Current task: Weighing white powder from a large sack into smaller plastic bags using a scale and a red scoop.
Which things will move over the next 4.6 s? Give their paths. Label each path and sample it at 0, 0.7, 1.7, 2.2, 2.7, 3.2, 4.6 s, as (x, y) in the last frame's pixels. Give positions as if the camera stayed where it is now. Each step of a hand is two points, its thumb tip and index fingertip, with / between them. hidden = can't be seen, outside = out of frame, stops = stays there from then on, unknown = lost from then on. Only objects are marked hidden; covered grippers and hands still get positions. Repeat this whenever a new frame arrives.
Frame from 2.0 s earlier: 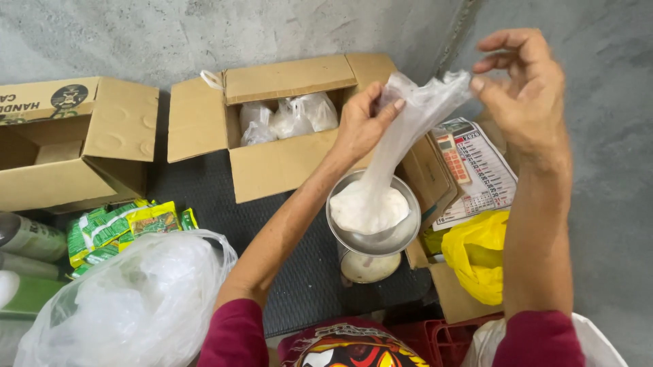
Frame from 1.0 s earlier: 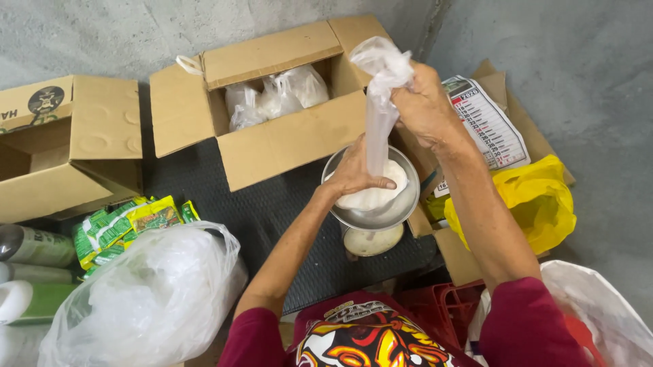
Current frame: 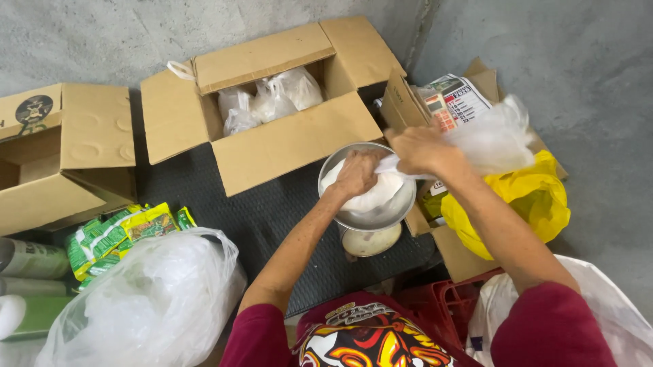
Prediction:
plastic bag of white powder: (374, 190) (359, 189) (370, 182) (370, 190) (368, 186) (364, 188) (365, 192)
left hand: (372, 174)/(383, 156) (374, 172)/(374, 159) (362, 177)/(363, 171) (356, 180)/(365, 175) (360, 167)/(356, 163) (356, 161)/(351, 161) (362, 169)/(362, 165)
right hand: (405, 162)/(396, 143) (419, 210)/(414, 210) (356, 265)/(348, 266) (357, 145)/(339, 141) (377, 163)/(372, 141) (361, 177)/(362, 166) (377, 173)/(378, 167)

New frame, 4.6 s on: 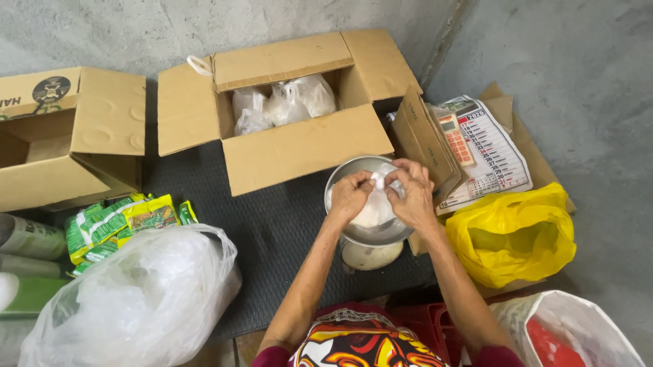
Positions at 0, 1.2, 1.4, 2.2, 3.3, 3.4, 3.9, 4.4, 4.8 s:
left hand: (374, 182)/(374, 178) (383, 192)/(383, 180) (381, 195)/(380, 183) (373, 188)/(370, 183) (376, 193)/(370, 183) (374, 193)/(369, 184) (371, 187)/(366, 182) (375, 188)/(371, 184) (374, 192)/(370, 187)
right hand: (389, 187)/(390, 181) (385, 187)/(387, 184) (383, 186)/(384, 185) (377, 192)/(377, 177) (379, 184)/(377, 157) (378, 188)/(379, 155) (384, 192)/(381, 171) (378, 184)/(378, 184) (379, 181)/(380, 183)

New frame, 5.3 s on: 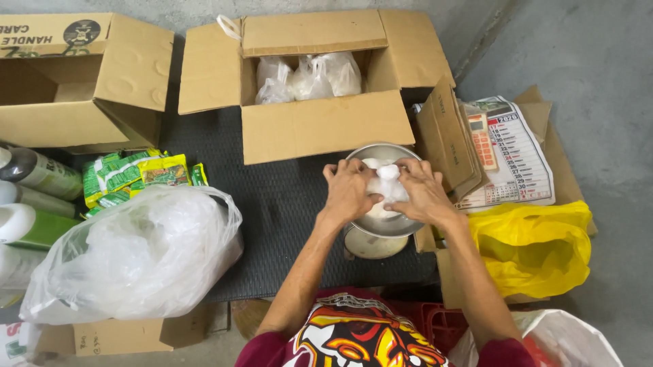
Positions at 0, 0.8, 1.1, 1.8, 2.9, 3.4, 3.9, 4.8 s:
plastic bag of white powder: (386, 194) (389, 189) (391, 182) (289, 227) (291, 230) (296, 246) stops
clear plastic bag: hidden hidden hidden hidden (162, 227) (235, 203) (256, 206) (269, 213)
left hand: (380, 199)/(376, 174) (386, 184)/(377, 172) (380, 164)/(374, 157) (277, 202)/(271, 194) (174, 220)/(163, 216) (254, 245)/(255, 224) (236, 218)/(221, 210) (226, 204)/(234, 202)
right hand: (390, 211)/(396, 172) (396, 174)/(393, 161) (398, 164)/(391, 149) (299, 201)/(286, 189) (305, 219)/(305, 206) (263, 196)/(259, 196) (280, 200)/(274, 198) (305, 190)/(290, 188)

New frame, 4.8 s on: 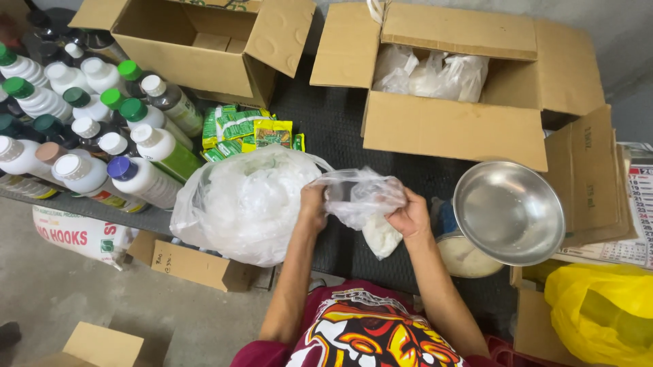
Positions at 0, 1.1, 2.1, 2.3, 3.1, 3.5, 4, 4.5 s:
plastic bag of white powder: (382, 234) (382, 222) (389, 234) (371, 227) (375, 206) (378, 205) (369, 209) (372, 211)
clear plastic bag: (361, 197) (372, 171) (381, 192) (383, 194) (375, 203) stops
left hand: (324, 177)/(331, 177) (347, 192)/(347, 171) (356, 218)/(362, 201) (354, 220)/(362, 204) (350, 217)/(355, 199) (356, 213)/(357, 196) (345, 209)/(343, 205) (345, 200)/(349, 202)
right hand: (404, 183)/(390, 177) (398, 206)/(411, 193) (410, 229)/(409, 222) (395, 217)/(387, 214) (370, 208)/(376, 199) (369, 223)/(368, 217) (400, 195)/(403, 190) (404, 193)/(407, 190)

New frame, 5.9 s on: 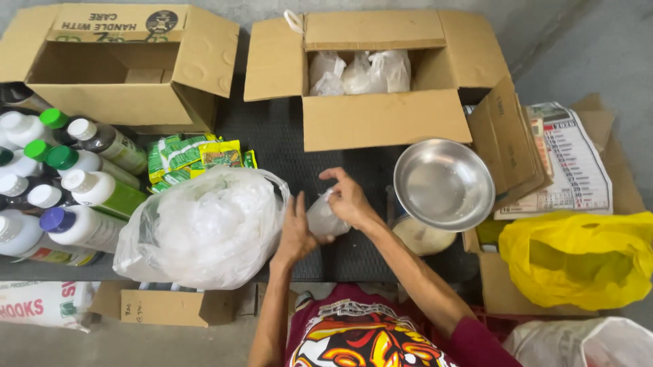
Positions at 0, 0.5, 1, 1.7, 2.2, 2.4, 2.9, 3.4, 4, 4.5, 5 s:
plastic bag of white powder: (326, 218) (344, 222) (314, 188) (424, 84) (419, 71) (415, 79) (414, 101) (402, 78) (411, 76) stops
clear plastic bag: (326, 214) (341, 214) (312, 173) (424, 77) (422, 69) (416, 78) (416, 100) (401, 78) (413, 74) stops
clear plastic bag: hidden hidden hidden hidden hidden hidden hidden hidden hidden (216, 220) (230, 208)
left hand: (327, 231)/(299, 191) (336, 197)/(347, 191) (304, 140)/(317, 141) (442, 13)/outside (364, 105)/(366, 102) (362, 113)/(359, 114) (368, 95)/(362, 99) (355, 80)/(362, 69) (318, 147)/(320, 140) (215, 228)/(203, 220) (177, 215)/(168, 216)
right hand: (331, 199)/(323, 180) (333, 166)/(320, 153) (328, 220)/(330, 157) (420, 38)/(424, 25) (444, 58)/(439, 40) (434, 71)/(432, 62) (436, 104)/(439, 103) (398, 80)/(399, 70) (332, 75)/(328, 67) (226, 224)/(230, 202) (273, 181)/(272, 177)

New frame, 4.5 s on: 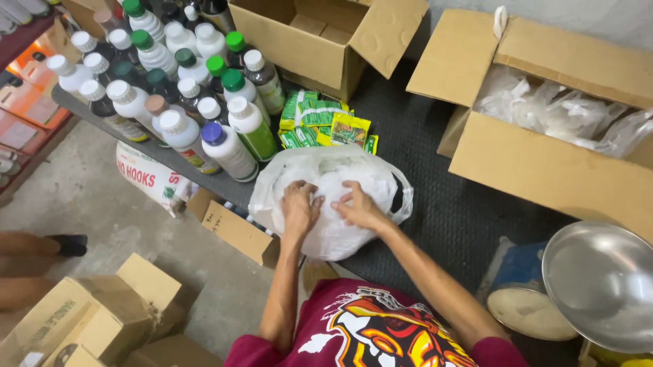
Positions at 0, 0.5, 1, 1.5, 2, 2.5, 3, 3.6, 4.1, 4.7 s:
clear plastic bag: (326, 196) (347, 194) (378, 200) (400, 214) (404, 222) (421, 235) (417, 249) (420, 243) (418, 250) (409, 253)
left hand: (323, 203)/(316, 191) (302, 179)/(294, 176) (323, 177)/(314, 172) (331, 173)/(328, 163) (360, 204)/(362, 188) (421, 207)/(412, 217) (391, 216)/(398, 224) (402, 246)/(402, 242) (402, 225)/(408, 228) (389, 212)/(399, 216)
right hand: (335, 205)/(344, 185) (398, 187)/(397, 182) (439, 207)/(435, 207) (460, 247)/(461, 245) (437, 260)/(435, 249) (408, 250)/(419, 237) (465, 241)/(449, 238) (461, 248)/(444, 237) (446, 256)/(436, 252) (425, 280)/(422, 270)

